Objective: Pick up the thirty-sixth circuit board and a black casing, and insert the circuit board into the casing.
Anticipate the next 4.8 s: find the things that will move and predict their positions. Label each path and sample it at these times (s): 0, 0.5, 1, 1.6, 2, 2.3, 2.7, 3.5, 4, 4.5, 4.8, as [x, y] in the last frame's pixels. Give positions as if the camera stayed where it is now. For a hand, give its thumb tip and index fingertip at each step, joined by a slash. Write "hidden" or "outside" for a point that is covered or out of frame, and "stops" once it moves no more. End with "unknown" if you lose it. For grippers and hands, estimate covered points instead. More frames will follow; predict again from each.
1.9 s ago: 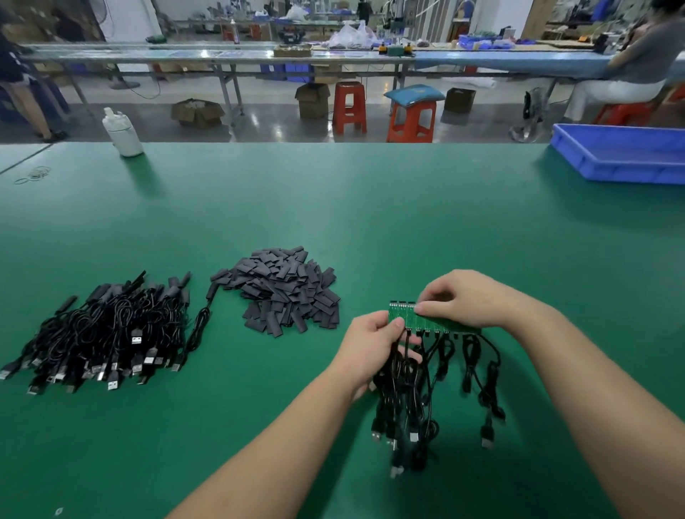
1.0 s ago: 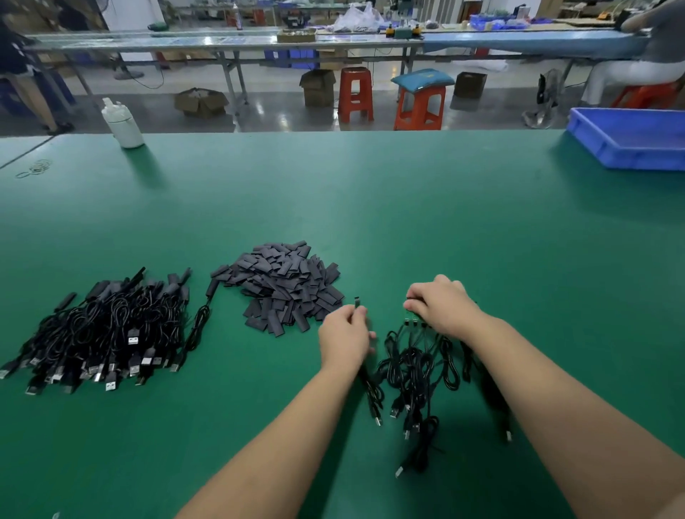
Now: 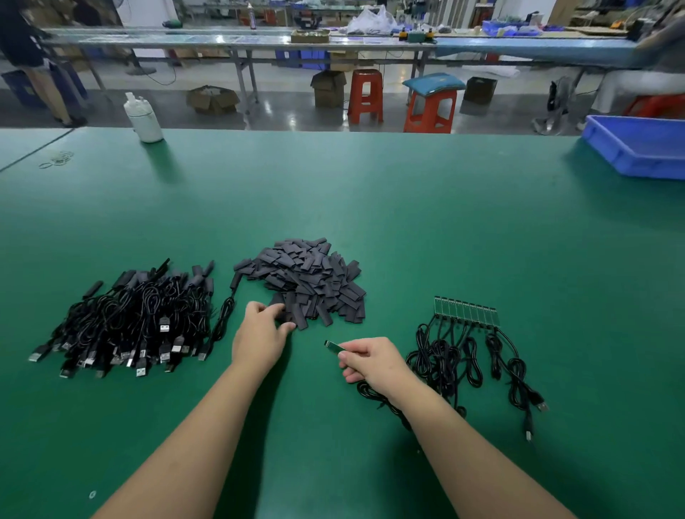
small circuit board with black USB cable: [335, 348] [335, 349] [329, 348] [325, 354] [328, 354] [329, 353] [329, 355] [331, 359] [333, 360] [331, 360] [331, 368]
black casing sleeve: [283, 318] [276, 327] [285, 341] [285, 349] [309, 355] [310, 354] [315, 354] [323, 359] [327, 360] [327, 360] [324, 368]
left hand: [292, 321]/[281, 307] [268, 320]/[273, 317] [277, 339]/[278, 338] [285, 348]/[287, 335] [306, 359]/[310, 349] [310, 360]/[313, 345] [310, 362]/[317, 348] [323, 360]/[329, 350] [325, 358]/[331, 352] [323, 366]/[331, 354] [325, 374]/[334, 362]
right hand: [343, 357]/[341, 348] [342, 350]/[334, 343] [335, 357]/[331, 344] [333, 358]/[323, 346] [337, 358]/[326, 350] [338, 358]/[327, 350] [339, 359]/[327, 350] [338, 361]/[334, 334] [340, 361]/[337, 335] [336, 361]/[327, 345] [336, 367]/[326, 350]

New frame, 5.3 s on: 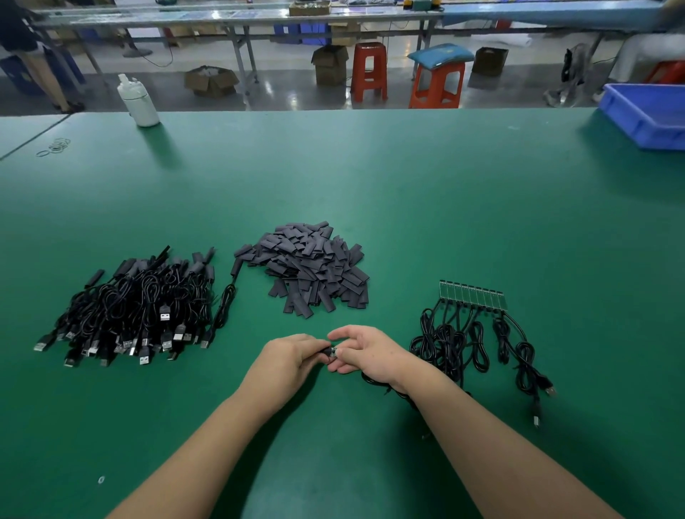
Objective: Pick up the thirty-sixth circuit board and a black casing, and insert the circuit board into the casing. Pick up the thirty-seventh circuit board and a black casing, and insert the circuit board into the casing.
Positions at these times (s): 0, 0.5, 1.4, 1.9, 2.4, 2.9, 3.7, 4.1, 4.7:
green circuit board strip with black cables: [472, 296] [472, 296] [472, 296] [472, 296] [472, 296] [472, 296] [472, 296] [455, 299] [441, 305]
small circuit board with black USB cable: [333, 351] [338, 352] [332, 340] [335, 334] [224, 267] [208, 274] hidden hidden hidden
black casing sleeve: [327, 351] [335, 352] [329, 340] [335, 293] [225, 246] [209, 256] hidden hidden hidden
small circuit board with black USB cable: hidden hidden hidden hidden hidden hidden hidden [443, 293] [422, 288]
black USB cable with cased end: [226, 300] [226, 300] [226, 300] [226, 300] [226, 300] [223, 272] hidden hidden hidden
left hand: [325, 353]/[333, 345] [330, 358]/[338, 346] [296, 375]/[317, 345] [333, 334]/[318, 308] [235, 286]/[207, 270] [231, 307]/[237, 277] [297, 289]/[302, 280] [409, 299]/[405, 287] [421, 295]/[415, 316]
right hand: [339, 352]/[330, 338] [346, 352]/[336, 333] [343, 339]/[327, 324] [338, 309]/[337, 297] [347, 329]/[357, 303] [348, 330]/[357, 306] [367, 332]/[358, 303] [447, 289]/[448, 288] [428, 279]/[426, 286]

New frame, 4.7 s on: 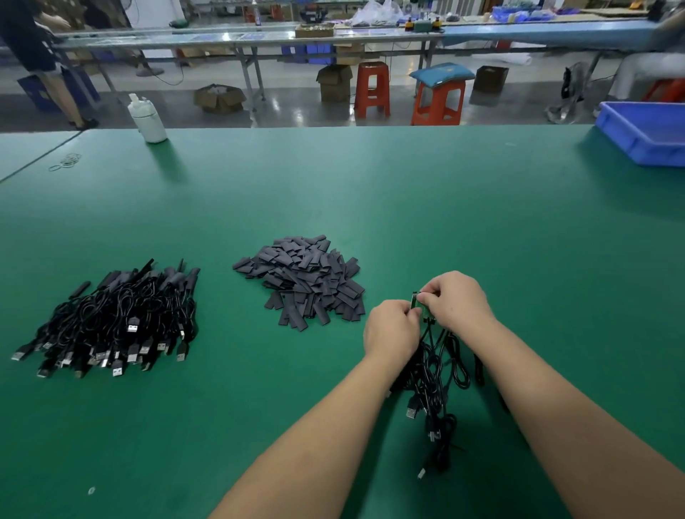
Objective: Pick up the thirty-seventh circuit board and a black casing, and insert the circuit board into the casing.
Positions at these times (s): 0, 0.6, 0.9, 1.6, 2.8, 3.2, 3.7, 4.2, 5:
green circuit board strip with black cables: [433, 319] [464, 315] stops
small circuit board with black USB cable: [414, 302] [319, 312] [321, 316] [312, 340] [309, 345] [310, 343] [310, 345] [310, 345] [317, 350]
black casing sleeve: hidden hidden hidden [287, 312] [279, 346] [284, 357] [286, 344] [290, 345] [304, 350]
left hand: [413, 308]/[407, 330] [328, 316]/[325, 333] [324, 317]/[322, 329] [301, 311]/[287, 309] [280, 350]/[289, 341] [285, 359]/[287, 349] [288, 350]/[290, 337] [293, 353]/[294, 336] [309, 355]/[312, 350]
right hand: [421, 292]/[419, 300] [359, 309]/[353, 306] [327, 330]/[320, 331] [325, 347]/[321, 338] [324, 347]/[312, 343] [325, 348]/[314, 350] [326, 350]/[312, 358] [323, 350]/[313, 357] [323, 353]/[318, 346]

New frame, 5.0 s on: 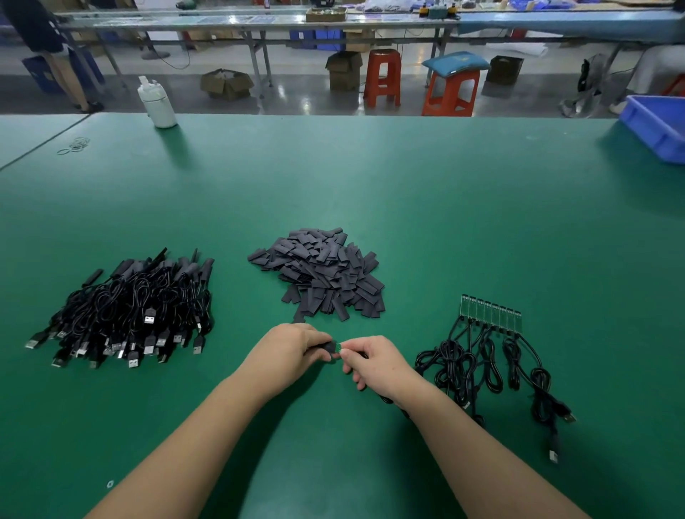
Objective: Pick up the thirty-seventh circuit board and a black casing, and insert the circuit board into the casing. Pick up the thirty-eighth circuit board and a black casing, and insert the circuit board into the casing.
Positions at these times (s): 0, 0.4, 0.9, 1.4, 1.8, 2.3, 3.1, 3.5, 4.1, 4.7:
green circuit board strip with black cables: [491, 315] [491, 315] [491, 315] [491, 315] [491, 315] [491, 315] [472, 315] [452, 316] [449, 330] [471, 319]
small circuit board with black USB cable: [337, 347] [338, 350] [337, 349] [341, 351] [367, 346] [272, 305] [217, 301] stops
black casing sleeve: [326, 347] [331, 350] [331, 349] [337, 351] [354, 317] [279, 296] [218, 271] stops
small circuit board with black USB cable: hidden hidden hidden hidden hidden hidden [454, 309] [436, 308] [432, 312] [362, 314]
left hand: [330, 351]/[332, 346] [333, 348]/[331, 352] [331, 347]/[333, 343] [323, 352]/[337, 346] [325, 337]/[326, 324] [273, 312]/[274, 317] [289, 295]/[293, 293] [435, 315]/[434, 313] [427, 317]/[430, 326] [369, 319]/[364, 322]
right hand: [343, 349]/[337, 341] [342, 349]/[334, 342] [340, 350]/[332, 361] [345, 348]/[341, 367] [353, 326]/[344, 326] [387, 293]/[381, 285] [464, 299]/[460, 302] [445, 299]/[440, 303] [441, 299]/[433, 304] [372, 314]/[355, 332]

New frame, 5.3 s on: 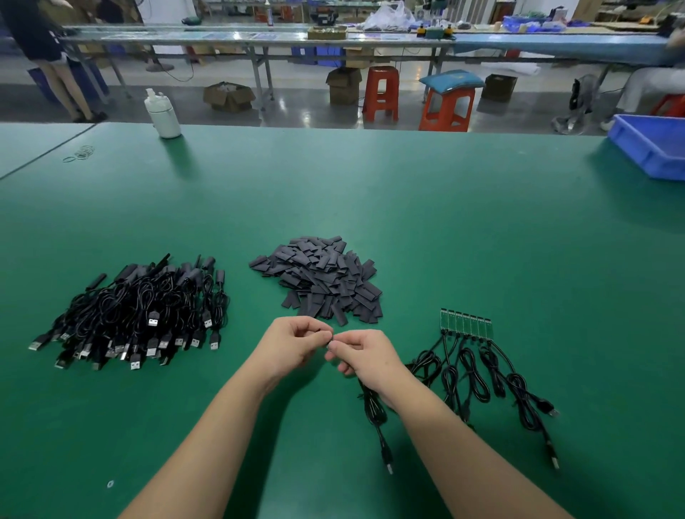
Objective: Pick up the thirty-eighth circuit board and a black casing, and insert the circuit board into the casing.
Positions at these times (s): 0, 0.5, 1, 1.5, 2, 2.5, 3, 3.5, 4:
small circuit board with black USB cable: [331, 340] [327, 352] [328, 355] [329, 356] [336, 333] [339, 342] [347, 340] [339, 352] [338, 354]
black casing sleeve: [295, 331] [297, 332] [300, 350] [295, 351] [324, 358] [334, 364] [323, 347] [328, 351] [328, 352]
left hand: [329, 335]/[332, 336] [293, 334]/[285, 336] [296, 354]/[299, 351] [284, 356]/[286, 348] [315, 358]/[315, 378] [328, 362]/[334, 371] [323, 352]/[326, 340] stops
right hand: [331, 344]/[325, 342] [336, 355]/[331, 348] [337, 354]/[330, 349] [337, 354]/[331, 351] [340, 343]/[338, 340] [342, 352]/[343, 349] [352, 346]/[348, 340] [345, 355]/[340, 352] [344, 356]/[340, 352]

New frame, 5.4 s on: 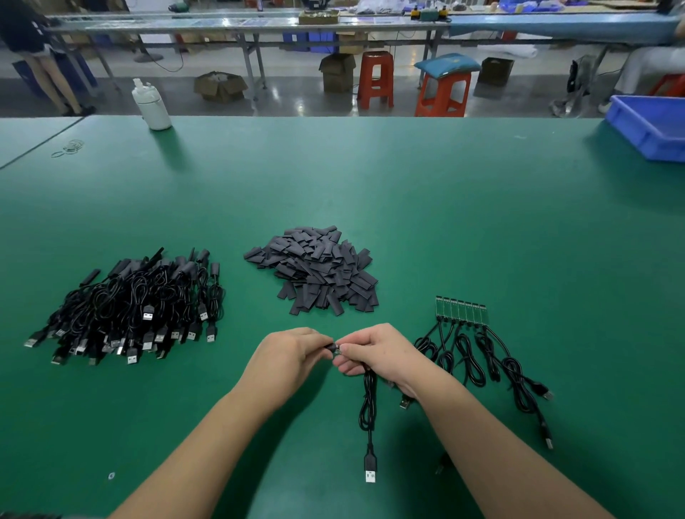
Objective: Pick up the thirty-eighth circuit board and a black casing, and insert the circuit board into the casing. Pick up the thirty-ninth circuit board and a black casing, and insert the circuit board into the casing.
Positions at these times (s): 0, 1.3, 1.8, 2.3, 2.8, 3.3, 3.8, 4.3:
green circuit board strip with black cables: [461, 311] [461, 311] [469, 316] [468, 310] [462, 305] [491, 302] [528, 313] [528, 315]
small circuit board with black USB cable: [336, 349] [246, 293] [249, 287] [217, 281] [230, 270] [236, 280] stops
black casing sleeve: [331, 348] [256, 288] [276, 281] [225, 264] [231, 265] [238, 262] stops
small circuit board with black USB cable: hidden hidden [445, 308] [444, 308] [430, 308] [429, 307] [431, 302] [419, 299]
left hand: [330, 347]/[335, 341] [253, 294]/[245, 291] [246, 305]/[250, 297] [210, 298]/[207, 295] [217, 301]/[217, 274] [266, 286]/[270, 281] [430, 306]/[428, 305] [416, 304]/[420, 310]
right hand: [341, 349]/[333, 347] [429, 284]/[438, 271] [458, 302]/[454, 301] [454, 300]/[452, 301] [441, 299]/[438, 300] [436, 297]/[435, 300] [440, 298]/[436, 301] [456, 293]/[454, 296]

